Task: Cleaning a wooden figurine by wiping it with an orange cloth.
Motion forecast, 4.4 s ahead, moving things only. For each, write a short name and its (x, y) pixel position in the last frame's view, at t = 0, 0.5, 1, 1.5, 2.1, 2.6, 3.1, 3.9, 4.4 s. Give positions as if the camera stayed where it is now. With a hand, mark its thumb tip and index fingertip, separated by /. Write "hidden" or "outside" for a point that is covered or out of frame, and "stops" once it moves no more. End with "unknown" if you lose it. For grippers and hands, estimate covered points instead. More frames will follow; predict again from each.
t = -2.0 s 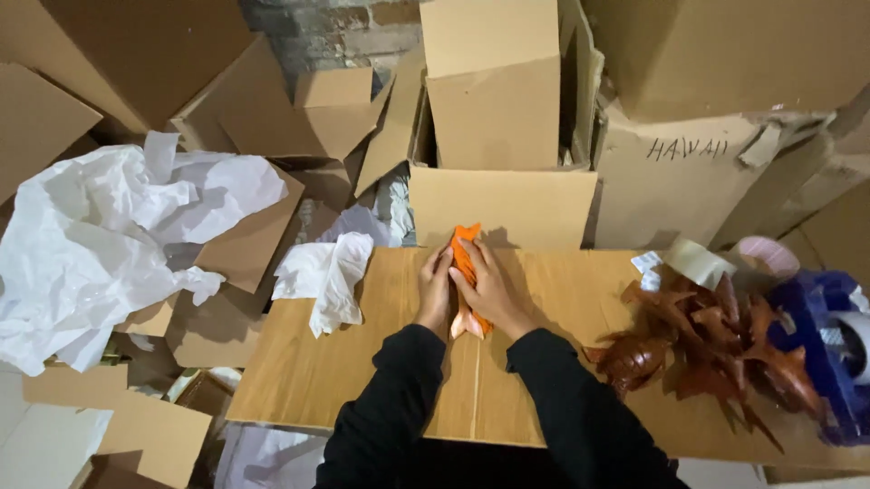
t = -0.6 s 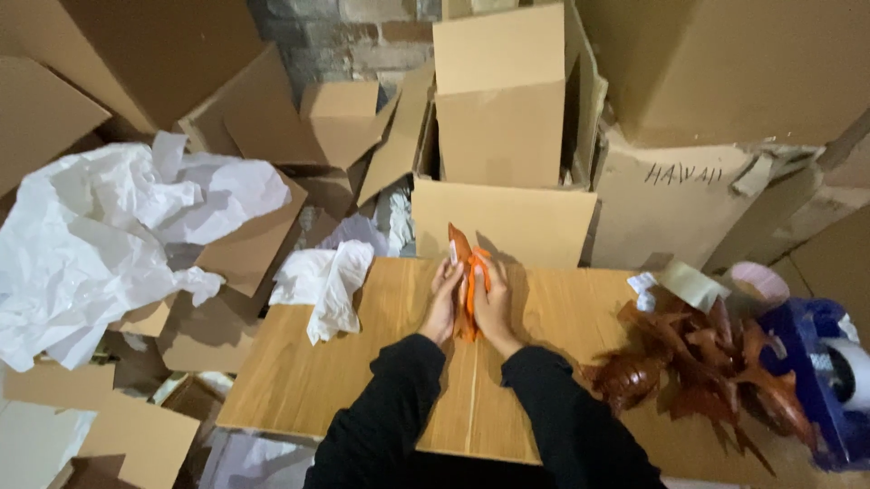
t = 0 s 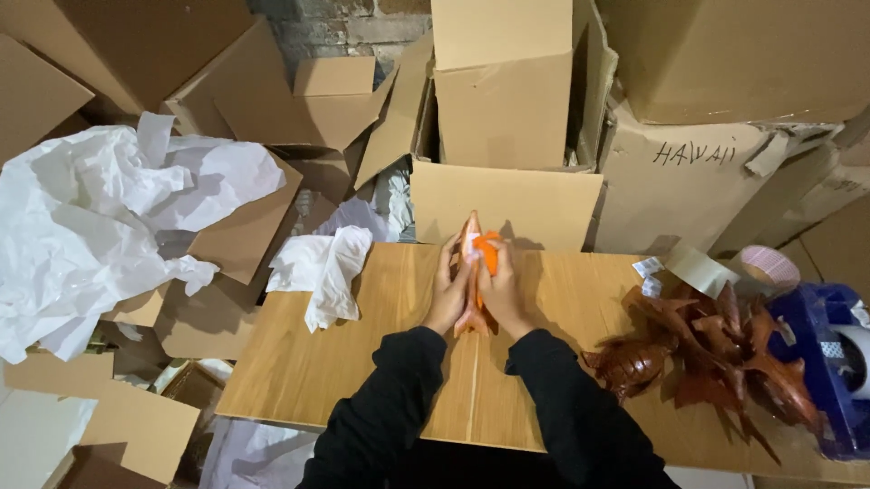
wooden dolphin figurine: (470, 265) (472, 262) (478, 253) (471, 254) (465, 257) (467, 257) (476, 254) (491, 279) (495, 277)
orange cloth: (488, 255) (487, 265) (497, 253) (511, 258) (476, 268) (483, 271) (498, 269) (507, 286) (514, 288)
left hand: (468, 254)/(458, 229) (469, 253)/(458, 236) (475, 256)/(463, 228) (479, 259)/(459, 234) (465, 265)/(461, 231) (465, 249)/(465, 243) (482, 267)/(473, 234) (498, 290)/(490, 244) (494, 291)/(497, 261)
right hand: (478, 254)/(482, 243) (502, 243)/(500, 240) (489, 248)/(496, 243) (527, 239)/(518, 229) (470, 268)/(468, 252) (480, 257)/(477, 251) (511, 247)/(507, 236) (512, 244)/(511, 255) (521, 234)/(517, 243)

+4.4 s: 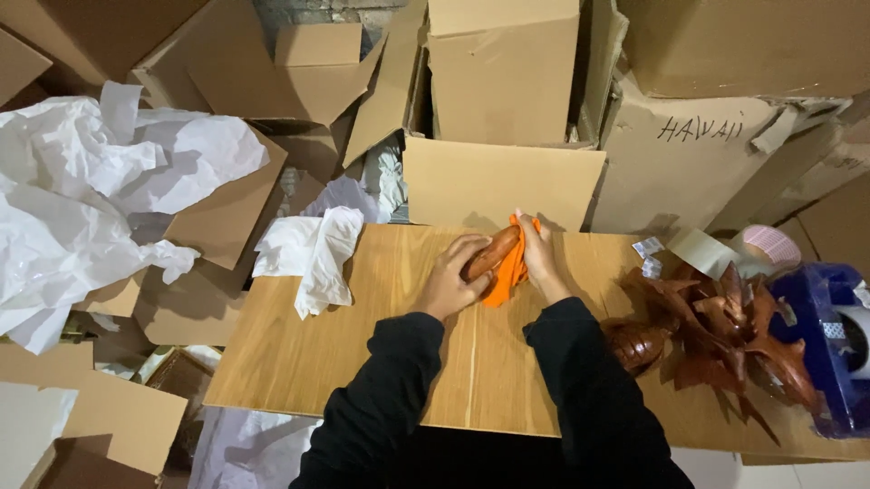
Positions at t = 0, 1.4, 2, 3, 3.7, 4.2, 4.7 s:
wooden dolphin figurine: (489, 257) (485, 256) (455, 260) (447, 242) (451, 247) (456, 258) (463, 259)
orange cloth: (508, 268) (503, 276) (459, 246) (467, 245) (469, 274) (478, 264) (475, 257)
left hand: (489, 272)/(492, 241) (520, 263)/(510, 256) (435, 244)/(449, 242) (441, 238)/(442, 220) (450, 228)/(437, 218) (450, 225)/(461, 230) (457, 233)/(473, 238)
right hand: (515, 213)/(511, 222) (499, 231)/(506, 229) (444, 263)/(443, 250) (457, 257)/(456, 242) (466, 247)/(460, 248) (469, 247)/(485, 233) (476, 243)/(469, 218)

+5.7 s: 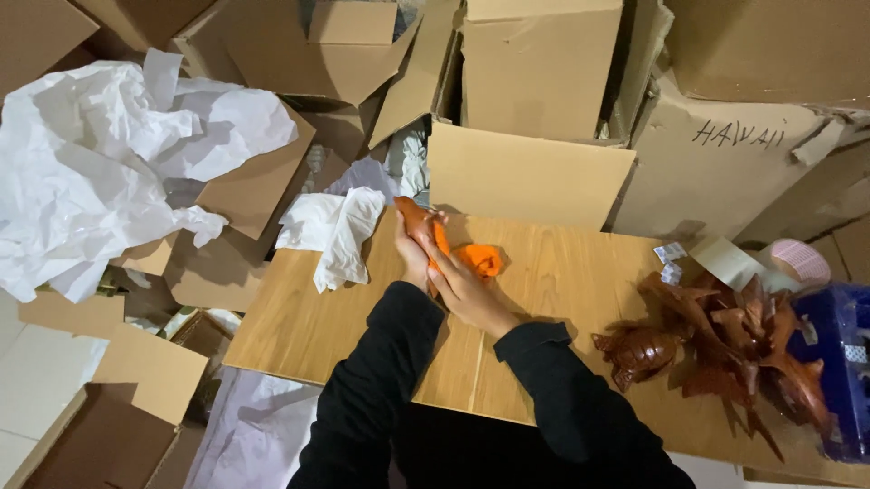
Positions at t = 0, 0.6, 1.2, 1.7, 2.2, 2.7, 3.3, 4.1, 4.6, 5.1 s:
wooden dolphin figurine: (424, 236) (433, 218) (455, 218) (452, 220) (450, 222) (474, 240) (466, 235) (466, 215) (451, 216) (476, 230)
orange cloth: (470, 255) (464, 270) (483, 260) (490, 255) (487, 244) (491, 225) (477, 221) (475, 225) (473, 247) (504, 239)
left hand: (402, 206)/(429, 208) (415, 200)/(430, 197) (470, 207)/(453, 194) (457, 212)/(446, 203) (452, 208)/(446, 202) (450, 212)/(491, 215) (424, 205)/(471, 211) (480, 237)/(443, 195) (465, 221)/(425, 185) (487, 240)/(474, 217)
right hand: (429, 270)/(419, 233) (456, 242)/(465, 268) (495, 217)/(481, 221) (473, 237)/(478, 239) (478, 241)/(486, 237) (457, 253)/(454, 220) (453, 250)/(455, 209) (474, 232)/(469, 225) (482, 245)/(482, 238) (523, 209)/(514, 227)

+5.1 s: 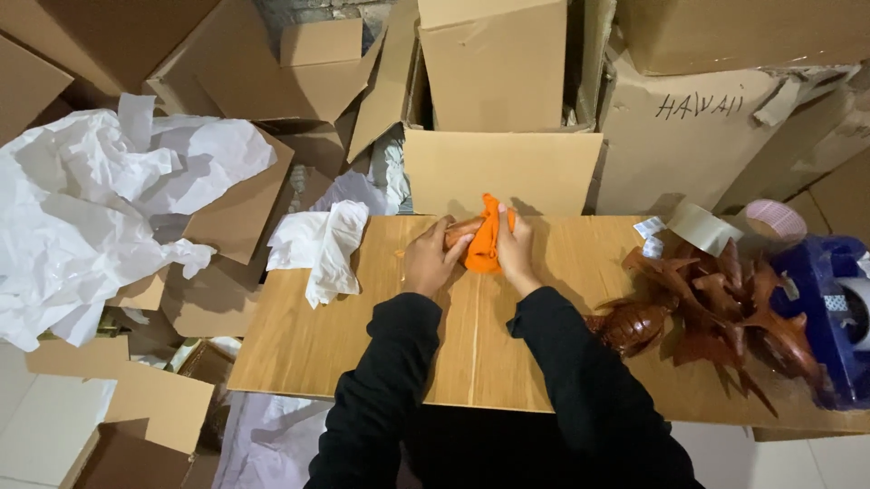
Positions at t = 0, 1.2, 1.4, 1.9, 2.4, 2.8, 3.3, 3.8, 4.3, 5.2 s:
orange cloth: (487, 238) (498, 240) (493, 243) (504, 234) (503, 235) (501, 238) (488, 248) (487, 250) (493, 242) (522, 235)
left hand: (469, 241)/(454, 219) (462, 246)/(455, 224) (462, 243)/(455, 221) (456, 247)/(451, 225) (453, 247)/(448, 227) (451, 246)/(448, 224) (439, 246)/(445, 227) (436, 246)/(444, 235) (450, 243)/(448, 231) (473, 252)/(468, 227)
right hand: (501, 207)/(495, 225) (520, 194)/(506, 191) (497, 205)/(491, 200) (529, 193)/(512, 189) (517, 198)/(508, 191) (500, 205)/(504, 197) (488, 226)/(488, 210) (489, 227)/(494, 217) (491, 201)/(497, 205) (546, 194)/(534, 203)

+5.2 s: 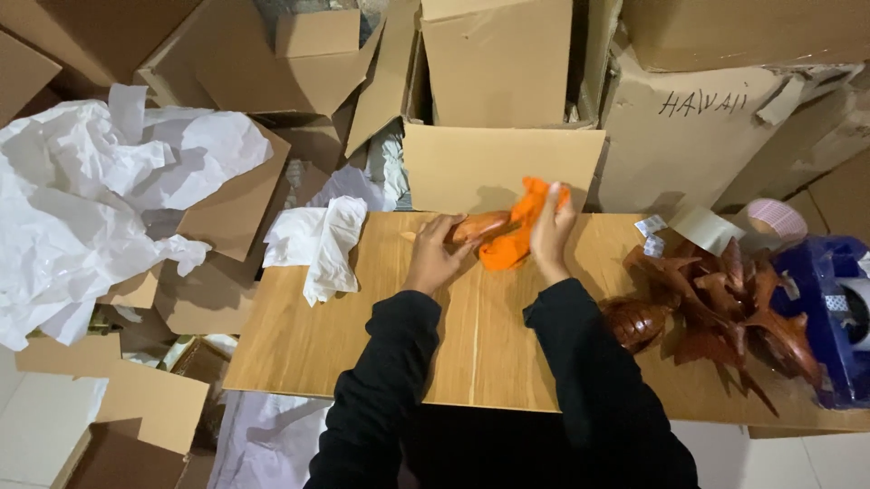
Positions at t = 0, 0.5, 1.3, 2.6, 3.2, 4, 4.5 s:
wooden dolphin figurine: (466, 230) (467, 244) (475, 219) (457, 243) (467, 254) stops
orange cloth: (521, 228) (479, 231) (491, 213) (493, 211) (480, 199) (474, 201) (472, 210)
left hand: (472, 245)/(466, 220) (485, 260)/(476, 226) (491, 228)/(470, 201) (460, 217)/(465, 220) (470, 227)/(477, 233) (434, 220)/(483, 227) (430, 215)/(486, 224)
right hand: (546, 187)/(533, 196) (466, 234)/(479, 224) (494, 213)/(481, 210) (494, 212)/(497, 194) (472, 219)/(463, 202) (464, 225)/(452, 206) (467, 231)/(453, 218)

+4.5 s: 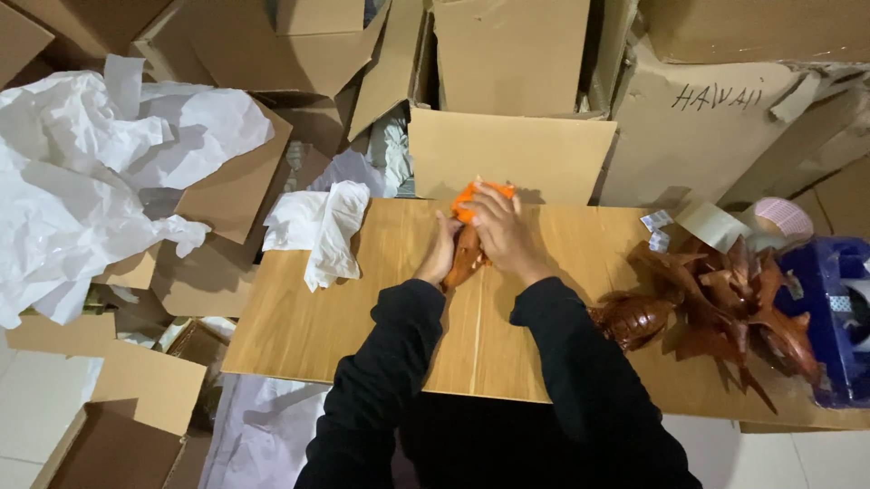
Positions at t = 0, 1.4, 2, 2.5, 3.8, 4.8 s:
wooden dolphin figurine: (468, 243) (463, 239) (441, 232) (465, 236) stops
orange cloth: (477, 198) (468, 194) (459, 220) (477, 188) (495, 188) (476, 203)
left hand: (435, 202)/(491, 213) (437, 196)/(479, 212) (405, 195)/(446, 196) (443, 199)/(480, 216) (458, 203)/(491, 227) (450, 207)/(484, 225)
right hand: (471, 219)/(458, 206) (470, 212)/(461, 193) (443, 229)/(430, 213) (484, 202)/(478, 178) (486, 199)/(487, 195) (480, 220)/(473, 215)

